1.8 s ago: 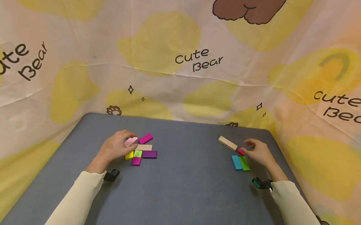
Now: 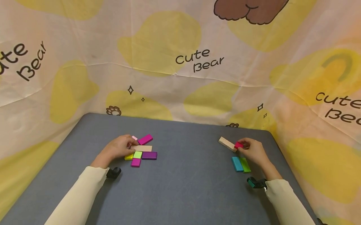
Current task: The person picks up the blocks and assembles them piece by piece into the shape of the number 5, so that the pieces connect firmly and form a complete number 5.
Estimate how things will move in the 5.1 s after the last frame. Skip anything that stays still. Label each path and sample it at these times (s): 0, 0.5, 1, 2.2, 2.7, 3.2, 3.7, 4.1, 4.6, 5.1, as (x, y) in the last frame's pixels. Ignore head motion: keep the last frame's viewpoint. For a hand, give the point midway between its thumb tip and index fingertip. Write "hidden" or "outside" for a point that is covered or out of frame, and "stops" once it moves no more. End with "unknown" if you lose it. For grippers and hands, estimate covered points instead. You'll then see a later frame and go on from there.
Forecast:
small red square block: (239, 146) (219, 137) (204, 137) stops
long plain wooden block: (142, 149) (142, 149) (142, 149) (141, 148) (142, 149) (149, 144) (165, 140) (175, 139) (181, 137) (186, 137)
left hand: (133, 149) (134, 148) (133, 148) (134, 149) (134, 149) (142, 143) (160, 138) (169, 136) (176, 136) (181, 138)
right hand: (237, 146) (216, 138) (201, 137) stops

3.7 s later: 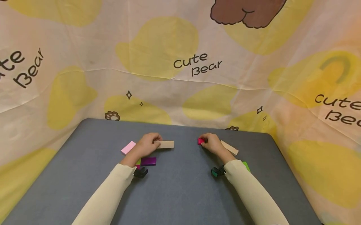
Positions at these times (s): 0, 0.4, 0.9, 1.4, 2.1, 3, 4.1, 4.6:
long plain wooden block: (164, 144) (174, 143) (181, 141) (185, 141) stops
left hand: (158, 143) (168, 140) (175, 140) (180, 142) (183, 140) (183, 140) (168, 138) (153, 142)

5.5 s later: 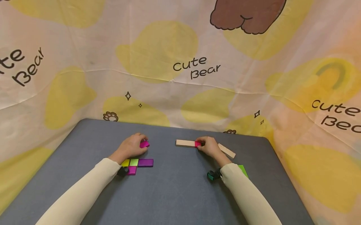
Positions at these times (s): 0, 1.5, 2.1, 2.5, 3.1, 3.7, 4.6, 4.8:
magenta rectangular block: (144, 145) (164, 143) (169, 142) (168, 143) (169, 144) (173, 145) stops
left hand: (144, 145) (164, 142) (168, 142) (167, 143) (166, 145) (169, 145) (165, 143) (163, 143)

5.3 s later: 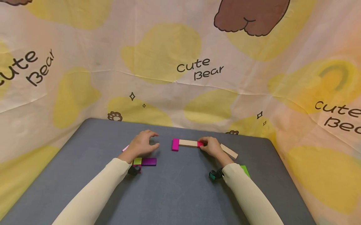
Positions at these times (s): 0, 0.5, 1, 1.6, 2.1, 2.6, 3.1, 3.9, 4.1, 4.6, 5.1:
light pink rectangular block: (125, 149) (125, 149) (125, 149) (133, 145) (133, 145) (135, 143) (143, 143) (164, 150) (168, 152) (172, 156) (171, 159)
left hand: (156, 141) (142, 140) (136, 142) (134, 144) (134, 145) (135, 143) (144, 141) (164, 149) (169, 151) (172, 156) (170, 160)

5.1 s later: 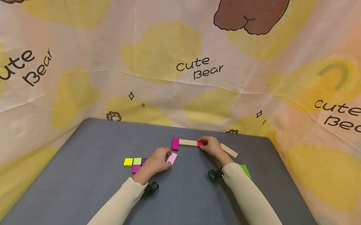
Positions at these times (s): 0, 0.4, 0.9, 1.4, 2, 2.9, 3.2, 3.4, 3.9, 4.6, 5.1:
long plain wooden block: (228, 150) (228, 150) (228, 150) (228, 150) (228, 150) (226, 150) (225, 150) (221, 150) (206, 154) (193, 159) (190, 160)
right hand: (197, 144) (197, 144) (198, 143) (209, 142) (222, 149) (225, 151) (223, 151) (220, 151) (205, 155) (191, 160) (188, 161)

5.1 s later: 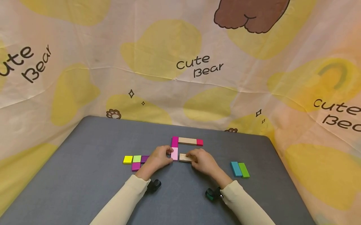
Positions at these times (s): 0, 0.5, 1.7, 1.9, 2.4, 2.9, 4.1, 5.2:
right hand: (187, 160) (186, 162) (185, 161) (187, 159) (198, 162) (213, 165) (230, 168) (227, 167)

